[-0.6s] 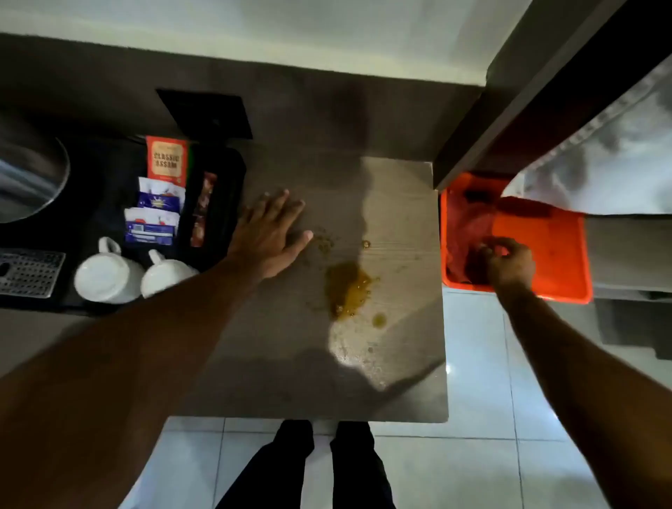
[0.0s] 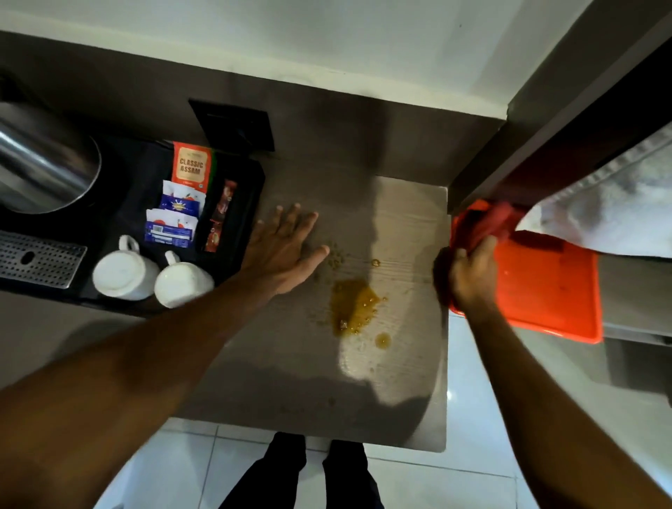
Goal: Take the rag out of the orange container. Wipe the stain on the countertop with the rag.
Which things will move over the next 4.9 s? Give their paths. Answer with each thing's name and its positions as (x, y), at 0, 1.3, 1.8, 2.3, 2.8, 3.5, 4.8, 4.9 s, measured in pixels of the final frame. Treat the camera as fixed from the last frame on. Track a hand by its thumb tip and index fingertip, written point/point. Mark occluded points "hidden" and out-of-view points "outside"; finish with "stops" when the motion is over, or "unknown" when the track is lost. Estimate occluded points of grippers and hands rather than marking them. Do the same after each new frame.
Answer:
red rag: (479, 237) (357, 225) (359, 212) (362, 248) (322, 309) (372, 320) (387, 332) (347, 308)
left hand: (324, 246)/(311, 210) (261, 377)/(252, 321) (262, 369)/(256, 312) (260, 364)/(255, 309) (256, 374)/(247, 320) (266, 372)/(257, 321) (237, 377)/(234, 331) (233, 380)/(231, 334)
right hand: (459, 251)/(470, 242) (308, 213)/(343, 187) (314, 206)/(335, 183) (326, 251)/(334, 222) (289, 329)/(290, 293) (327, 321)/(347, 283) (339, 331)/(355, 296) (301, 316)/(317, 284)

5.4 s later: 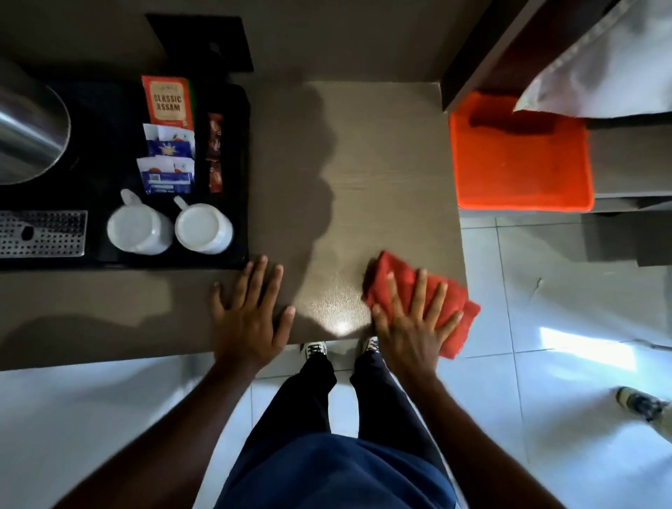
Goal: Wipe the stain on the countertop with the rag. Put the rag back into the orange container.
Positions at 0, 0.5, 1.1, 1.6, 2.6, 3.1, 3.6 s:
red rag: (421, 302) (363, 233) (374, 294) (381, 290) (397, 200) (450, 162) (488, 148)
left hand: (285, 304)/(270, 264) (286, 295)/(272, 256) (289, 301)/(274, 260) (304, 275)/(300, 234) (323, 172)/(300, 140) (326, 175)/(304, 145) (392, 143)/(366, 96)
right hand: (376, 304)/(391, 273) (326, 255)/(329, 218) (335, 301)/(341, 270) (338, 304)/(351, 269) (382, 250)/(385, 225) (470, 138)/(467, 152) (508, 138)/(507, 138)

